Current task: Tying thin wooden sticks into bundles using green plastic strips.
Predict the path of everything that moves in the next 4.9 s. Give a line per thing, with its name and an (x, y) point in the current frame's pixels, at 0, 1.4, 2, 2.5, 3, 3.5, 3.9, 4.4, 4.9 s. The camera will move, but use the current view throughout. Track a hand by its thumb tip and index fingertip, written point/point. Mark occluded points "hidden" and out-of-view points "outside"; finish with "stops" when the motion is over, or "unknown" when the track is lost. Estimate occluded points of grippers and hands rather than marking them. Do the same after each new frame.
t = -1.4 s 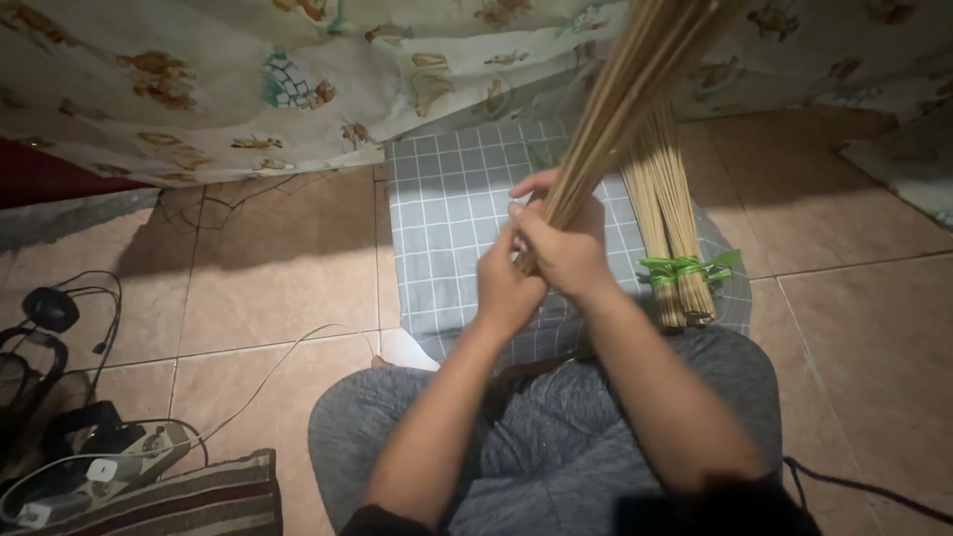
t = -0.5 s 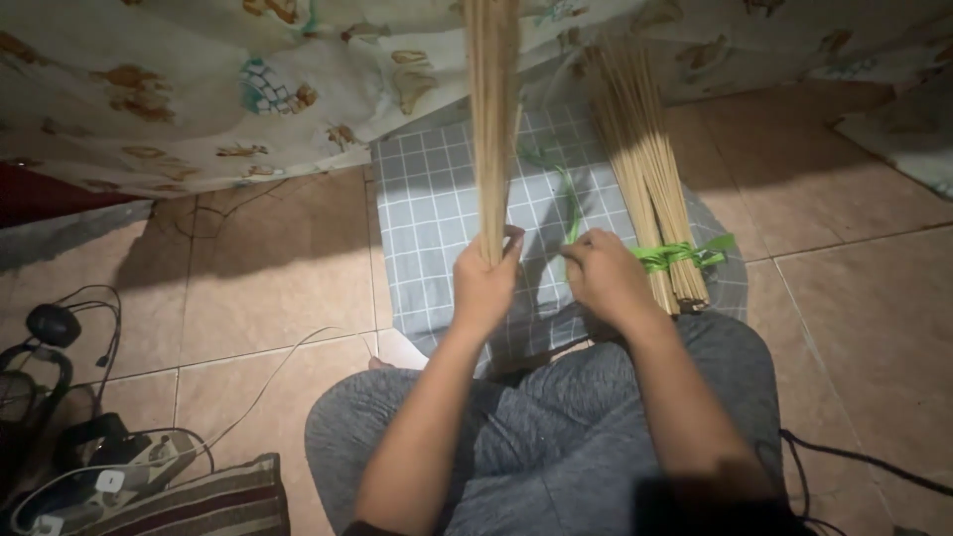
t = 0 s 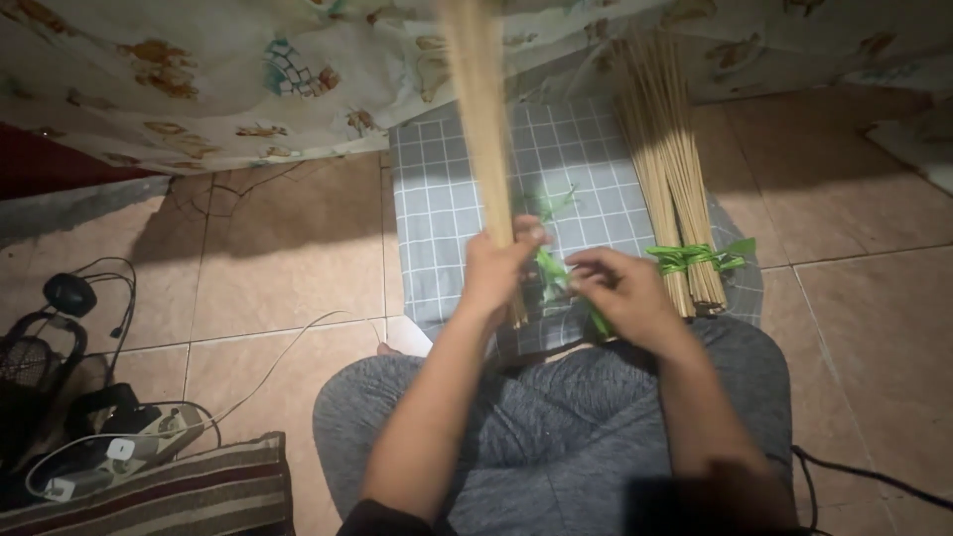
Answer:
bundle of thin wooden sticks: (485, 134) (260, 157) (511, 128) (339, 139) (402, 144) (421, 138) (400, 179) (393, 322) (442, 342)
green plastic strip: (552, 271) (543, 231) (547, 252) (604, 293) (564, 231) (576, 228) (559, 239) (592, 229) (596, 293)
left hand: (543, 231)/(535, 223) (365, 198)/(365, 192) (504, 252)/(505, 231) (472, 206)/(473, 216) (497, 206)/(518, 260) (533, 217)/(578, 232) (514, 263)/(447, 205) (491, 335)/(487, 322) (500, 346)/(510, 325)
right hand: (576, 287)/(565, 260) (916, 256)/(915, 273) (564, 263)/(556, 253) (632, 235)/(628, 217) (527, 306)/(525, 287) (528, 302)/(543, 303) (543, 298)/(561, 291) (597, 324)/(561, 268) (628, 275)/(593, 232)

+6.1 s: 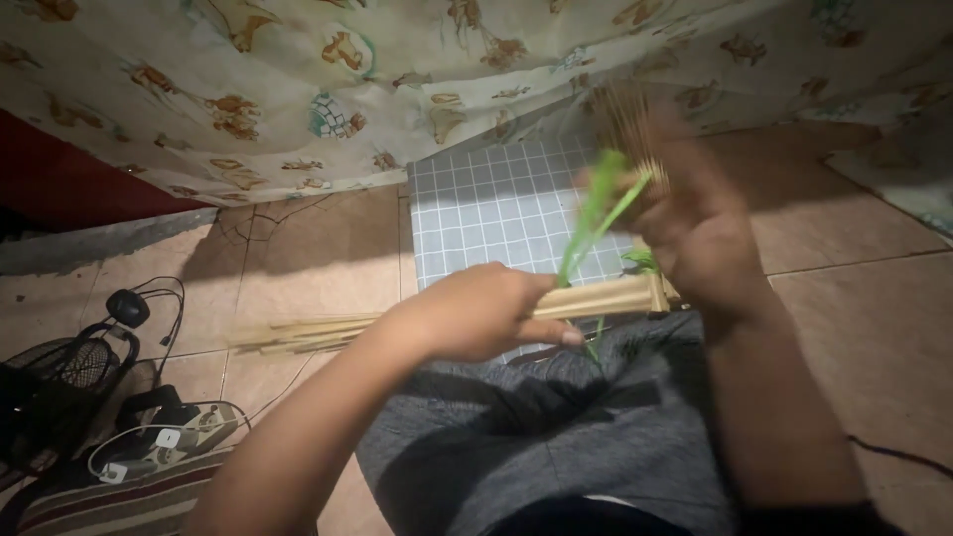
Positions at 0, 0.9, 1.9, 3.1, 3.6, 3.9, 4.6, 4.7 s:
bundle of thin wooden sticks: (454, 316) (388, 345) (394, 344) (349, 329) (315, 333) (360, 357) (335, 363) (322, 345)
green plastic strip: (584, 246) (571, 347) (586, 335) (560, 340) (516, 312) (542, 323) (521, 308) (520, 322)
left hand: (572, 336)/(544, 317) (532, 368)/(522, 356) (533, 332)/(533, 325) (517, 338)/(503, 337) (472, 311)/(477, 314) (491, 322)/(496, 330) (488, 311)/(479, 314) (491, 333)/(482, 337)
right hand: (637, 211)/(655, 139) (576, 237)/(570, 238) (576, 257)/(571, 254) (619, 312)/(612, 306) (593, 373)/(587, 368) (567, 346)/(541, 336) (570, 390)/(571, 401) (613, 376)/(608, 384)

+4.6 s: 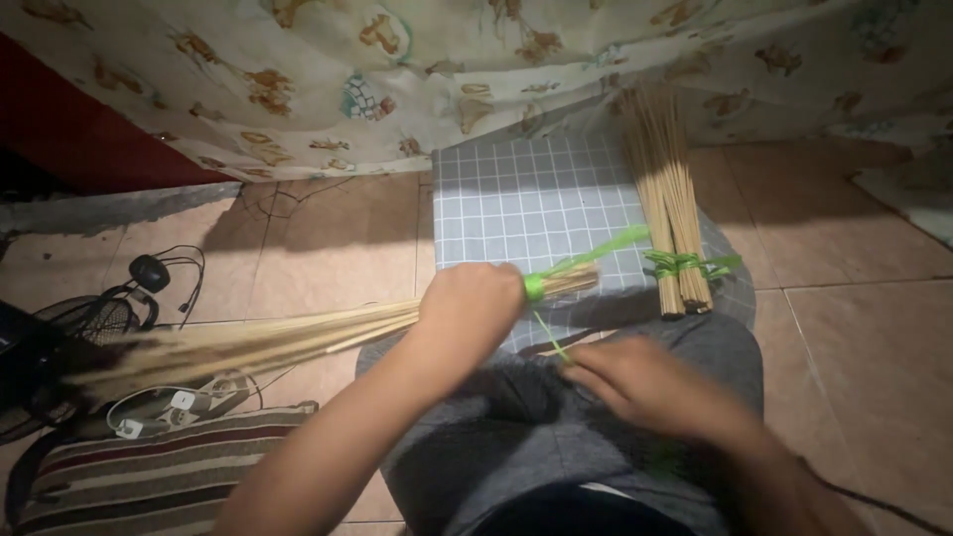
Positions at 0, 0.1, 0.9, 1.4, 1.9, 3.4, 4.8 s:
bundle of thin wooden sticks: (350, 329) (336, 312) (351, 342) (489, 382) (534, 354) (524, 351) (523, 347)
green plastic strip: (536, 287) (534, 301) (567, 347) (557, 288) (572, 238) (555, 244) (550, 253)
left hand: (503, 288)/(494, 291) (504, 311)/(494, 315) (534, 341)/(521, 333) (547, 263)/(572, 287) (584, 249)/(587, 247) (562, 258)/(556, 241) (546, 247)/(547, 264)
right hand: (580, 371)/(580, 381) (625, 357)/(620, 365) (614, 309)/(600, 301) (600, 339)/(590, 345) (592, 257)/(592, 280) (556, 260)/(555, 254) (560, 265)/(567, 226)

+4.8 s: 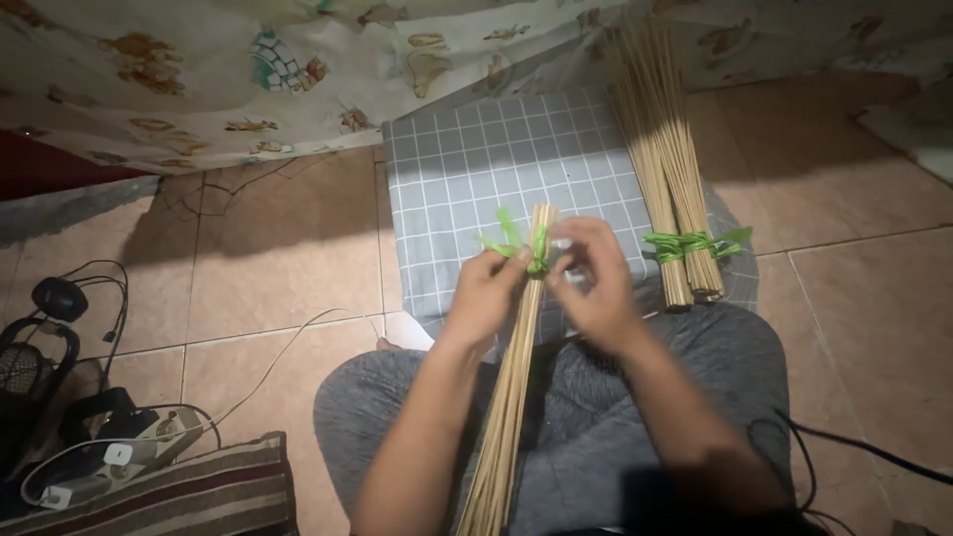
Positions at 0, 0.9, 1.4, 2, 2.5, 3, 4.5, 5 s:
bundle of thin wooden sticks: (511, 380) (512, 376) (503, 376) (502, 378) (507, 380) (542, 382) (617, 172) (617, 172)
green plastic strip: (533, 261) (536, 268) (521, 265) (519, 266) (523, 265) (568, 258) (630, 246) (630, 246)
left hand: (528, 253)/(531, 272) (512, 249)/(518, 255) (499, 248)/(502, 254) (497, 248)/(497, 252) (499, 250)/(500, 254) (517, 257)/(507, 236) (491, 295)/(466, 285) (496, 287)/(470, 278)
right hand: (547, 275)/(551, 227) (567, 263)/(566, 290) (521, 278)/(539, 256) (549, 309)/(552, 245) (550, 278)/(548, 286) (561, 291)/(555, 286) unknown

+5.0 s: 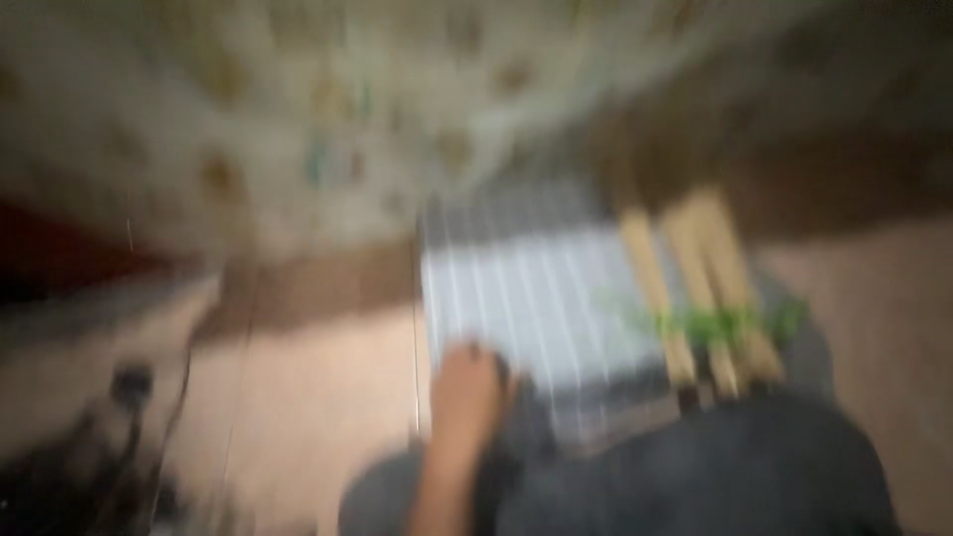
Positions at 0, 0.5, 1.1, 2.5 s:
bundle of thin wooden sticks: (643, 253) (643, 253) (631, 238) (459, 276)
green plastic strip: (664, 323) (664, 323) (634, 319) (537, 396)
left hand: (524, 372)/(497, 361) (539, 396)/(513, 334) (510, 365)/(520, 318) (506, 320)/(505, 318)

